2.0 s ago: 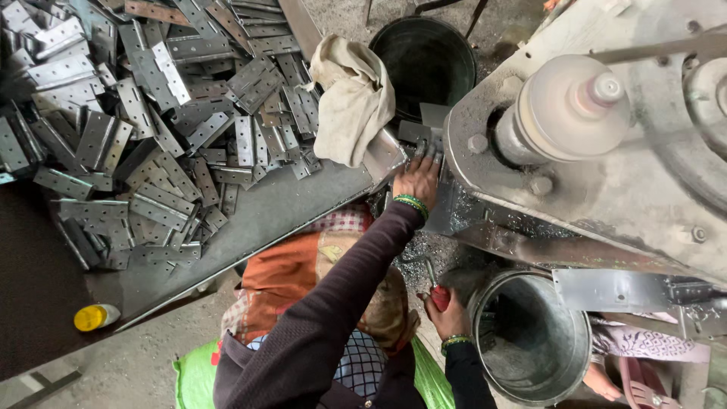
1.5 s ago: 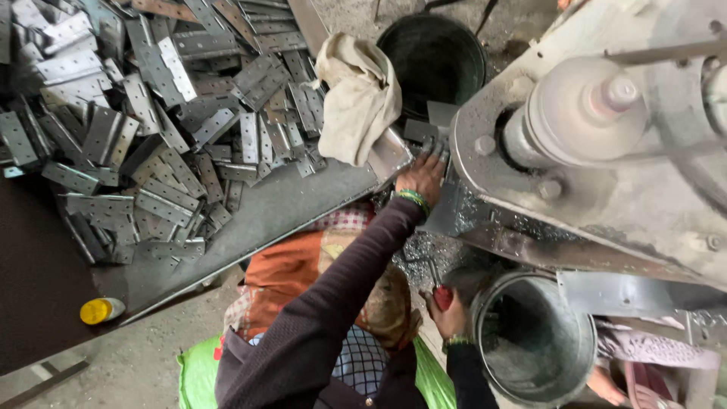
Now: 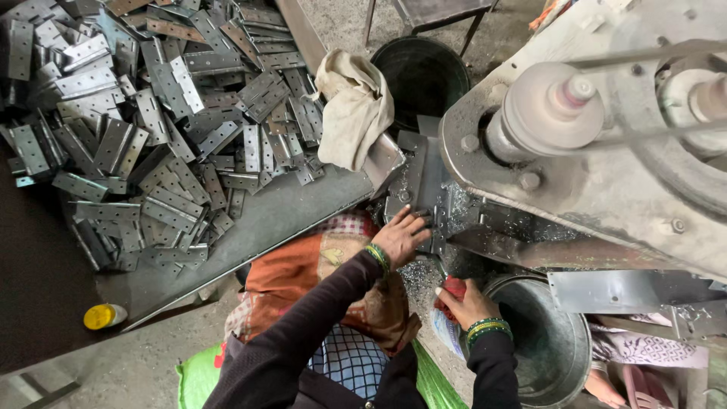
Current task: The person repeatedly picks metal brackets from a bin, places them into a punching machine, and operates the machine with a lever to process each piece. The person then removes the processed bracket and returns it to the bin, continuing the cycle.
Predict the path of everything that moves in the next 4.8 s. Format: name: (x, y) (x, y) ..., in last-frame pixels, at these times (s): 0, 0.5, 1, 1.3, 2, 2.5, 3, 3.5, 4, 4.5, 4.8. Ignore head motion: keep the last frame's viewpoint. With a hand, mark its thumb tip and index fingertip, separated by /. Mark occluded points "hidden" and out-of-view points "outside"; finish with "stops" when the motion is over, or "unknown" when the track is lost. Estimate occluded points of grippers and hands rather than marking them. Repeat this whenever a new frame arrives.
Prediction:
red-handled machine lever: (452, 286) (453, 292) (454, 294) (450, 291) (436, 291) (435, 289) (443, 284) (442, 284) (433, 290) (432, 289) (444, 282)
perforated metal hinge bracket: (434, 216) (438, 233) (443, 237) (420, 209) (426, 194) (422, 194) (427, 197) (426, 198) (422, 199) (425, 201) (430, 197)
left hand: (413, 246)/(429, 231) (434, 241)/(448, 229) (420, 238)/(439, 229) (423, 249)/(435, 217) (428, 215)/(423, 190) (415, 223)/(418, 193) (419, 223)/(420, 201) (413, 223)/(417, 206) (414, 228)/(418, 206) stops
right hand: (439, 293)/(464, 287) (441, 300)/(461, 295) (441, 300)/(458, 297) (435, 299)/(457, 295) (431, 288)/(460, 283) (421, 294)/(442, 290) (419, 296)/(433, 295) (422, 297)/(430, 304) (420, 293)/(431, 291) (425, 288)/(441, 285) (422, 294)/(432, 295)

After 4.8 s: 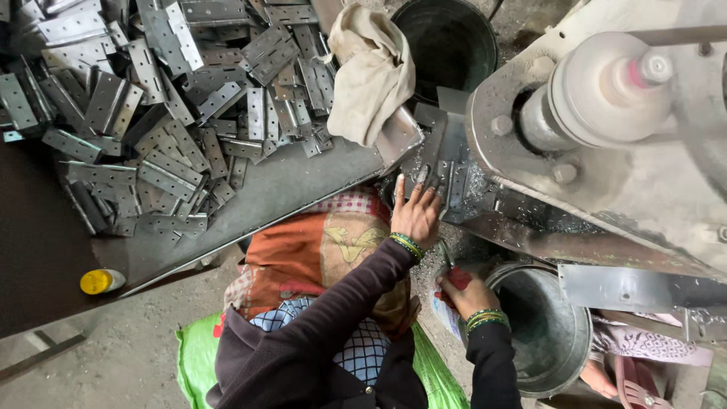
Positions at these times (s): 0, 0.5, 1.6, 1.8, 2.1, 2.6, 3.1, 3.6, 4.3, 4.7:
red-handled machine lever: (456, 275) (451, 278) (440, 278) (455, 270) (437, 277) (444, 277) (450, 272) (451, 274) (448, 276) (440, 280)
perforated metal hinge bracket: (450, 184) (443, 185) (442, 177) (442, 176) (440, 176) (443, 164) (444, 153) (446, 146) stops
left hand: (430, 219)/(435, 193) (427, 217)/(433, 194) (435, 210)/(437, 178) (435, 211)/(436, 182) (433, 208)/(437, 183) (437, 191)/(442, 166) (433, 182)/(441, 160) (433, 184)/(443, 159) (438, 182)/(444, 156) (431, 193)/(437, 177)
right hand: (431, 286)/(441, 287) (431, 285)/(442, 287) (431, 277)/(446, 274) (431, 282)/(450, 284) (429, 275)/(445, 273) (429, 279)/(448, 275) (426, 286)/(435, 290) (428, 284)/(445, 286) (431, 281)/(444, 283) (423, 284)/(435, 280)

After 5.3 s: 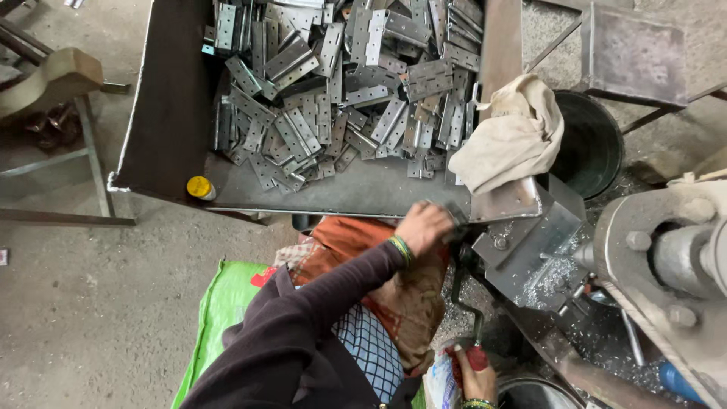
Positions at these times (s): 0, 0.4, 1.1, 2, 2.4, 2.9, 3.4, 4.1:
red-handled machine lever: (476, 353) (472, 350) (486, 355) (508, 358) (508, 354) (495, 350) (490, 348) (500, 350)
perforated metal hinge bracket: (429, 80) (429, 80) (465, 244) (529, 262) (525, 263) (528, 258) (528, 259) (538, 247)
left hand: (442, 229)/(456, 218) (456, 175)/(451, 161) (457, 255)/(460, 249) (543, 281)/(555, 258) (524, 281)/(538, 266) (525, 284)/(544, 261) (527, 277)/(543, 264) (535, 262)/(556, 248)
right hand: (457, 345)/(457, 351) (455, 344)/(461, 350) (468, 349)/(469, 358) (493, 353)/(508, 360) (483, 349)/(489, 351) (487, 347)/(497, 349) (484, 342)/(497, 346) (483, 345)/(491, 349)

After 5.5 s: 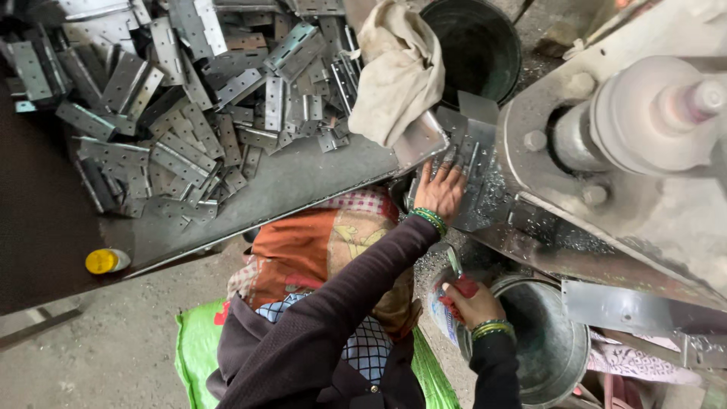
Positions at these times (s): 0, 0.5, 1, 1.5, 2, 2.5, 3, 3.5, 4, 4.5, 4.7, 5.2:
red-handled machine lever: (463, 283) (464, 284) (456, 290) (463, 302) (464, 301) (456, 294) (460, 293) (464, 289) (459, 289) (452, 290) (466, 287) (451, 297)
perforated metal hinge bracket: (469, 161) (472, 153) (474, 150) (457, 231) (468, 207) (468, 192) (474, 181) (469, 181) (472, 174) (476, 161) (480, 153) (467, 161)
left hand: (453, 192)/(462, 170) (464, 182)/(471, 160) (460, 173)/(473, 153) (449, 254)/(463, 240) (468, 252)/(478, 223) (457, 217)/(463, 191) (458, 208)/(466, 185) (455, 213)/(463, 192) (451, 211)/(462, 185) (454, 208)/(464, 182) (459, 200)/(468, 179) (453, 207)/(460, 184)
right hand: (442, 291)/(451, 297) (440, 293)/(451, 291) (441, 293)/(448, 292) (447, 305)/(451, 305) (448, 303)/(454, 305) (447, 295)/(458, 291) (439, 298)/(451, 300) (443, 299)/(452, 302) (440, 294)/(444, 300) (443, 291)/(456, 290) (442, 296)/(450, 300) (432, 298)/(439, 300)

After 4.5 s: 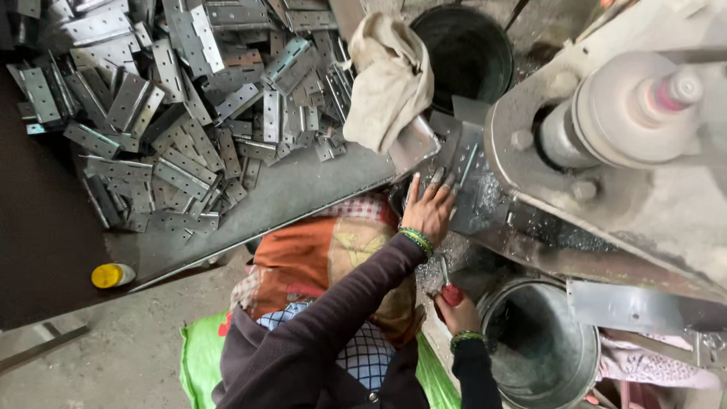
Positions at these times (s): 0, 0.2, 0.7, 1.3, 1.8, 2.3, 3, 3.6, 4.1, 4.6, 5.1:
red-handled machine lever: (450, 292) (463, 289) (449, 299) (434, 306) (427, 299) (433, 310) (453, 304) (463, 293) (465, 290) stops
perforated metal hinge bracket: (465, 162) (469, 155) (456, 163) (315, 176) hidden hidden hidden hidden hidden hidden hidden
shiny perforated metal hinge bracket: (291, 64) (291, 64) (291, 64) (291, 64) (292, 74) (247, 154) (450, 204) (456, 191) (459, 216) (457, 191) (462, 193)
left hand: (445, 209)/(454, 184) (451, 202)/(459, 181) (444, 208)/(451, 186) (316, 196)/(326, 183) (246, 97)/(238, 82) (228, 185)/(227, 181) (445, 234)/(417, 214) (457, 219)/(457, 188) (457, 247)/(452, 206) (462, 204)/(460, 175) (452, 221)/(455, 192)
right hand: (441, 294)/(455, 292) (440, 298)/(449, 302) (430, 301)/(438, 303) (412, 309)/(416, 317) (404, 312)/(400, 299) (414, 311)/(421, 314) (432, 304)/(445, 306) (447, 298)/(456, 298) (444, 293)/(449, 301) (447, 291)/(461, 296) (442, 298)/(457, 300)

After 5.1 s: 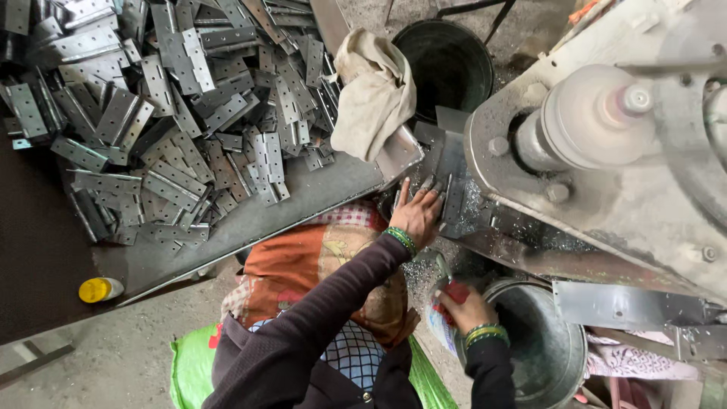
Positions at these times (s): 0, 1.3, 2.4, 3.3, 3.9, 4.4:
red-handled machine lever: (454, 290) (442, 293) (447, 292) (441, 293) (449, 305) (452, 302)
shiny perforated metal hinge bracket: (448, 198) (452, 183) (452, 167) (449, 155) (441, 240) (448, 211)
left hand: (436, 224)/(439, 196) (437, 207)/(445, 184) (436, 196)/(446, 174) (440, 179)/(445, 161) (427, 244)/(444, 236) (454, 252)/(454, 230)

